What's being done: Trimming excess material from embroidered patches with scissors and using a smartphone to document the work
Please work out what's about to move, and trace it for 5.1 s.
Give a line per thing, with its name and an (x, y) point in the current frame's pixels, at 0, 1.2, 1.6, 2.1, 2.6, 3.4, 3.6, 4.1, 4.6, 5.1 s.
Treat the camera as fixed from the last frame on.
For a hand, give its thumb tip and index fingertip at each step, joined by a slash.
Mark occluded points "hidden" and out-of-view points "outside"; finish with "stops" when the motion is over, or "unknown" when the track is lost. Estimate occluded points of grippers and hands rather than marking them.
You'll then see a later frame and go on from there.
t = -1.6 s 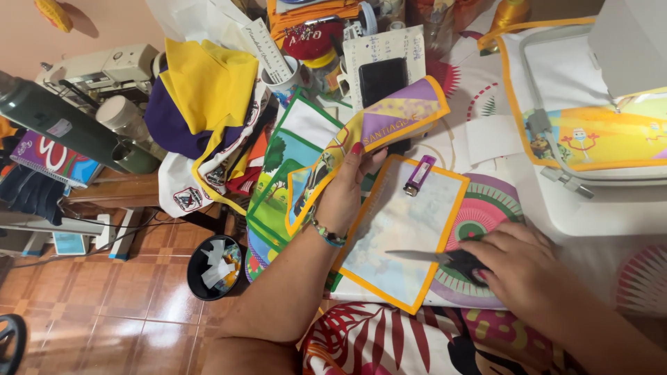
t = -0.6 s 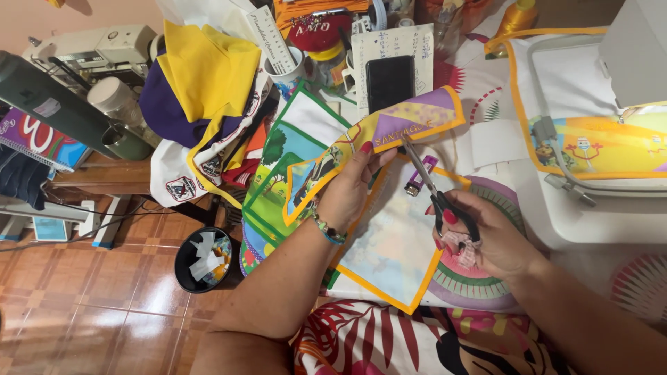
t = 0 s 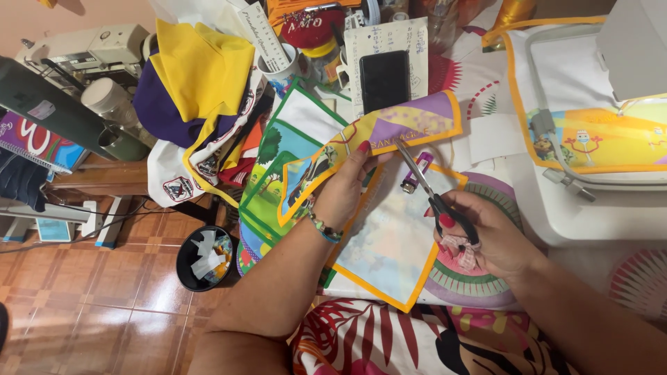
large Toy Story fabric mat with orange border: (361, 135) (367, 142) (367, 139) (368, 141) (369, 141) (368, 141) (367, 141) (351, 136) (350, 138) (348, 143)
black-handled scissors: (431, 195) (425, 199) (422, 204) (425, 201) (427, 201) (425, 201) (426, 201) (424, 243) stops
purple lighter: (417, 172) (417, 172) (417, 172) (417, 172) (417, 172) (417, 172) (417, 172) (417, 172) (414, 169) (433, 127)
left hand: (364, 148)/(377, 134) (357, 153)/(382, 145) (375, 151)/(392, 142) (376, 153)/(402, 144) (380, 159)/(411, 151) (376, 153)/(406, 145) (384, 156)/(419, 148) (381, 141)/(381, 131) (407, 167)/(411, 164) (367, 163)/(381, 154)
right hand: (441, 219)/(434, 209) (436, 229)/(427, 218) (425, 246)/(425, 210) (435, 234)/(437, 202) (435, 232)/(436, 204) (426, 231)/(432, 208) (428, 230)/(432, 208) (452, 264)/(448, 245) (426, 167)/(423, 162) (440, 124)/(422, 133)

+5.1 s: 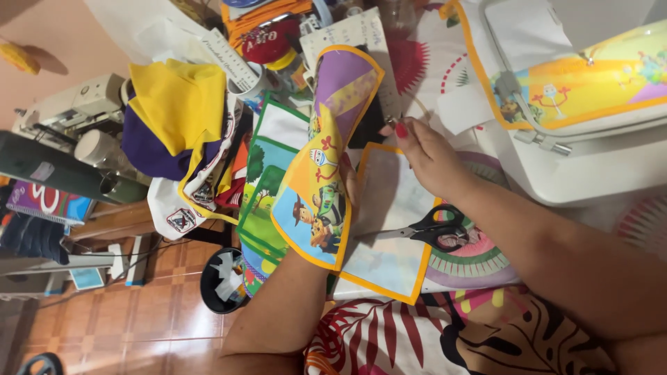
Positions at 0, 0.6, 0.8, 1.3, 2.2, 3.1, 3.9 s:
large Toy Story fabric mat with orange border: (327, 151) (340, 158) (336, 160) (336, 158) (341, 160) (351, 159) (336, 143)
purple lighter: (393, 126) (389, 153) (381, 171) (382, 169) (379, 169) (385, 164) (428, 129)
left hand: (350, 167)/(361, 156) (344, 180)/(351, 167) (323, 174)/(340, 170) (315, 185)/(345, 163) (351, 164)/(339, 158) (355, 168)/(385, 152) (344, 151)/(358, 135)
right hand: (398, 121)/(387, 133) (379, 158)/(382, 155) (373, 152)/(377, 175) (382, 147)/(379, 158) (379, 149)/(375, 161) (384, 140)/(380, 155) (395, 126)/(413, 135)

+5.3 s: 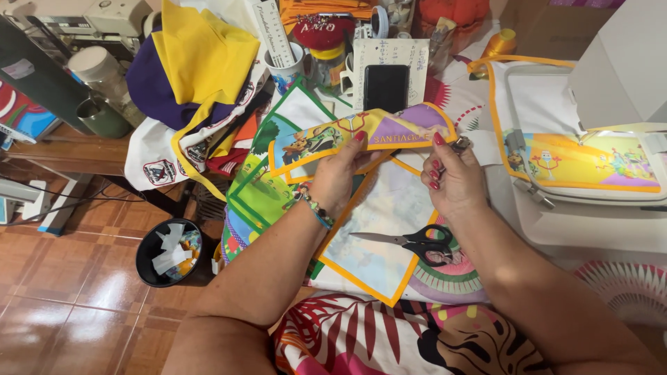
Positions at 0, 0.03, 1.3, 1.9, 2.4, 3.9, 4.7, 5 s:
large Toy Story fabric mat with orange border: (360, 130) (360, 131) (351, 199) (349, 204) (349, 205) (326, 199) (324, 199) (314, 195)
small Toy Story fabric mat with orange border: (384, 227) (384, 227) (384, 227) (384, 227) (384, 227) (384, 227) (377, 268) (450, 165)
black-handled scissors: (409, 241) (409, 241) (409, 241) (409, 241) (409, 241) (445, 245) (446, 252) (446, 252)
purple lighter: (455, 149) (457, 148) hidden hidden hidden hidden (419, 219) (419, 219)
left hand: (361, 132)/(373, 142) (362, 133)/(374, 142) (269, 239)/(250, 205) (269, 229)/(274, 216) (271, 232)/(273, 215) (278, 224)/(274, 203) (327, 241)/(345, 215) (333, 247)/(354, 228)
right hand: (436, 132)/(446, 152) (436, 132)/(446, 152) (431, 234)/(430, 193) (430, 246)/(425, 222) (430, 220)/(428, 209) (448, 261)/(445, 241) (399, 279)/(389, 273) (524, 129)/(514, 126)

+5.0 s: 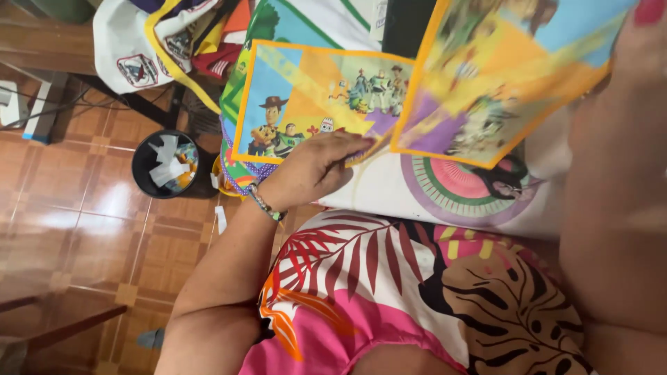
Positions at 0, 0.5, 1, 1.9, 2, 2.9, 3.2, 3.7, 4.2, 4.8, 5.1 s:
large Toy Story fabric mat with orange border: (323, 102) (338, 102) stops
small Toy Story fabric mat with orange border: (500, 68) (478, 65) (357, 96) (350, 125) (348, 127) (348, 128) (348, 126) (346, 127) (353, 130) stops
black-handled scissors: (502, 175) (502, 175) (502, 175) hidden hidden (489, 171) (499, 167) (515, 162) stops
purple lighter: (445, 136) (445, 136) (445, 136) (445, 136) (445, 136) (445, 136) (445, 136) (445, 136) (445, 136) (438, 132) (470, 103)
left hand: (345, 164)/(370, 143) (373, 149)/(326, 38) unknown
right hand: (640, 7)/(616, 6) outside (417, 104)/(412, 80) (409, 116)/(405, 99) (409, 125)/(407, 94) (503, 192)/(487, 159) (462, 153)/(468, 134) (522, 186)/(524, 181) (518, 213)/(509, 197) (454, 157)/(435, 145) (443, 154)/(429, 129)

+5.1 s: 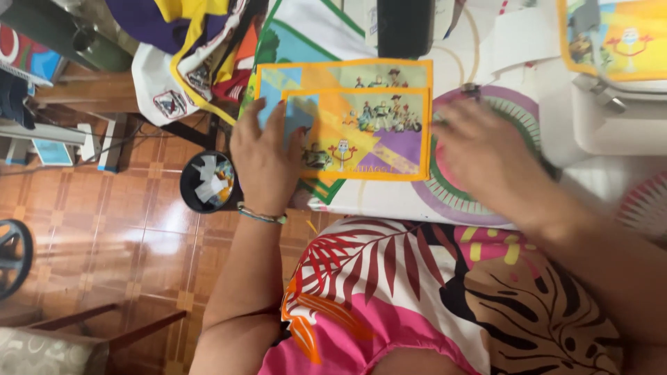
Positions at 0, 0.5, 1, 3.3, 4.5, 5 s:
left hand: (300, 128)/(286, 104) (372, 161)/(359, 110) (368, 162)/(360, 104) (520, 215)/(564, 208) (521, 206)/(562, 203) (533, 81)/(521, 81)
right hand: (442, 151)/(427, 128) (396, 167)/(399, 119) (402, 208)/(399, 185) unknown

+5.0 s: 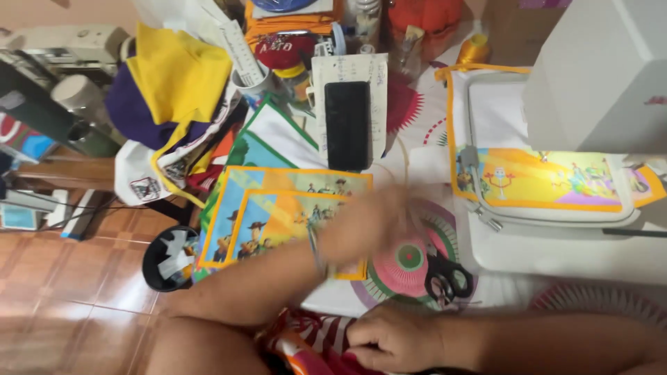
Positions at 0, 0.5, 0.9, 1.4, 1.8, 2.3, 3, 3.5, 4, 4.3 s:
black smartphone: (347, 125) (357, 126) (371, 169) (352, 178) (353, 181) (360, 177) (369, 193) (379, 197) (362, 185) (363, 183)
left hand: (424, 224)/(418, 221) (375, 131)/(344, 70) (381, 163)/(332, 89) (341, 151)/(337, 128) (356, 158)/(340, 126) (341, 149)/(330, 116) (335, 179)/(352, 130) (343, 201)/(363, 138) (331, 165)/(341, 127) (332, 166)/(342, 129)
right hand: (350, 356)/(372, 354) (365, 208)/(368, 225) (373, 216)/(386, 171) (376, 220)/(373, 189) (375, 204)/(362, 182) (392, 195)/(373, 179) (381, 198)/(371, 187) (369, 218)/(373, 196) (370, 219)/(367, 198) (370, 229)/(371, 202)

